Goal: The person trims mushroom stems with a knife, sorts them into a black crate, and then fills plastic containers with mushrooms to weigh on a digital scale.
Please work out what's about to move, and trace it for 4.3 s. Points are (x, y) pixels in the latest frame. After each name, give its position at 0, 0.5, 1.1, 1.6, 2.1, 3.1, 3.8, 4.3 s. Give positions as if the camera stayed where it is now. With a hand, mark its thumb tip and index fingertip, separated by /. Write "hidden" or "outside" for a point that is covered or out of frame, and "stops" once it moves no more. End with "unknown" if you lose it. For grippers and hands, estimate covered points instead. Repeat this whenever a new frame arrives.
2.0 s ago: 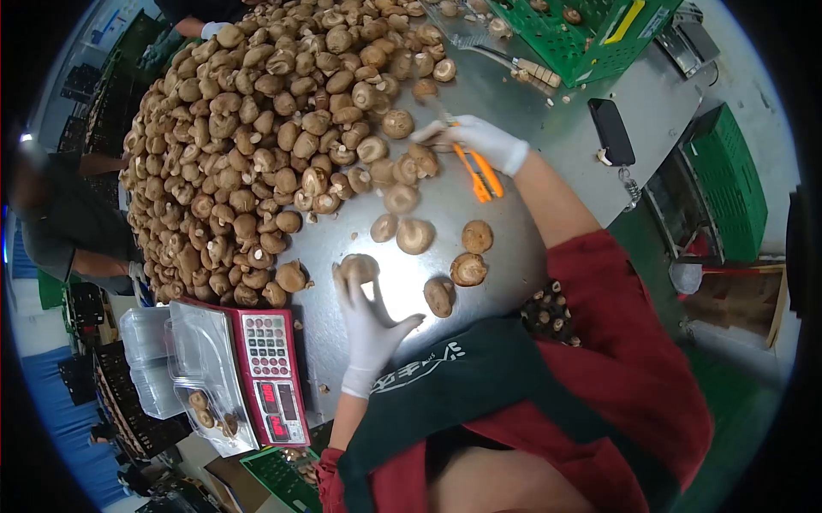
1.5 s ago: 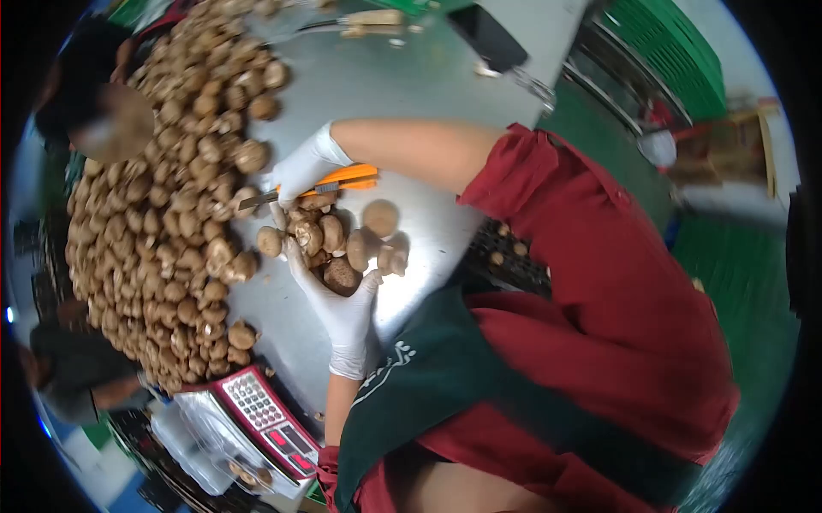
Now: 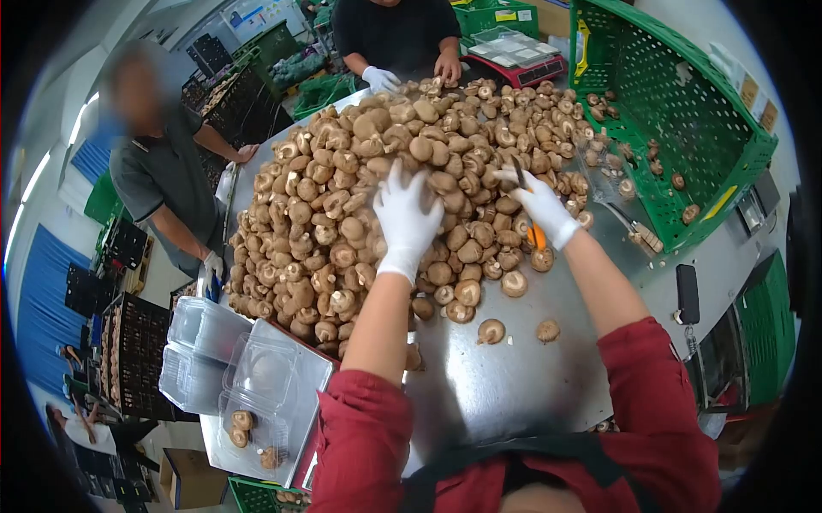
orange utility knife: (532, 218) (507, 227) (528, 283) (613, 337) (609, 317) (597, 266) (576, 315) (510, 364)
handful of brown mushrooms: (485, 231) (471, 244) (487, 303) (496, 348) hidden hidden hidden hidden
brown shiitake mushroom: hidden hidden hidden hidden hidden hidden (431, 334) (469, 357)
left hand: (438, 202)/(423, 173) (463, 247)/(442, 228) (482, 332)/(464, 292) (499, 381)/(486, 343) (577, 507)/(611, 470) (465, 266)/(478, 228) (413, 334)/(422, 304) (458, 365)/(467, 340)
right hand: (514, 197)/(496, 177) (501, 234)/(489, 212) (521, 293)/(512, 271) (608, 316)/(600, 298) (636, 328)/(628, 317) (577, 262)/(572, 272) (561, 313)/(548, 306) (511, 367)/(507, 351)

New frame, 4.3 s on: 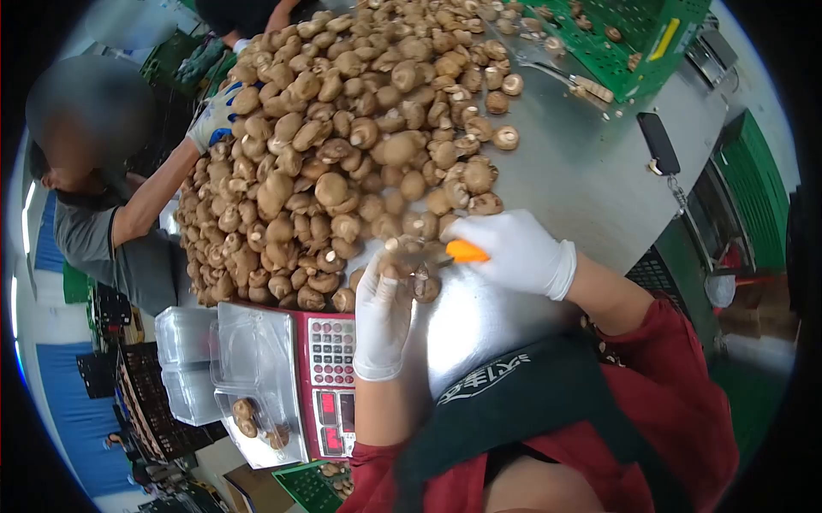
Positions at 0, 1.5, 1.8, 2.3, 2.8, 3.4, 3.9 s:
orange utility knife: (462, 253) (486, 179) (540, 156) (554, 189) (534, 182) (529, 178) (617, 166)
brown shiitake mushroom: (403, 256) (434, 240) (438, 243) (499, 215) hidden hidden hidden
brown shiitake mushroom: hidden (497, 200) (497, 200) (511, 195) (484, 206) (480, 220) (303, 351)
brown shiitake mushroom: hidden hidden (555, 131) (543, 164) stops
left hand: (389, 269)/(399, 239) (434, 247)/(418, 221) (442, 240)/(430, 220) (531, 216)/(507, 178) (494, 212)/(482, 192) (487, 233)/(473, 196) (321, 361)/(290, 331)
right hand: (465, 256)/(454, 238) (493, 188)/(482, 162) (518, 148)/(525, 167) (532, 173)/(532, 200) (538, 190)/(514, 169) (542, 181)/(525, 159) (598, 173)/(585, 161)

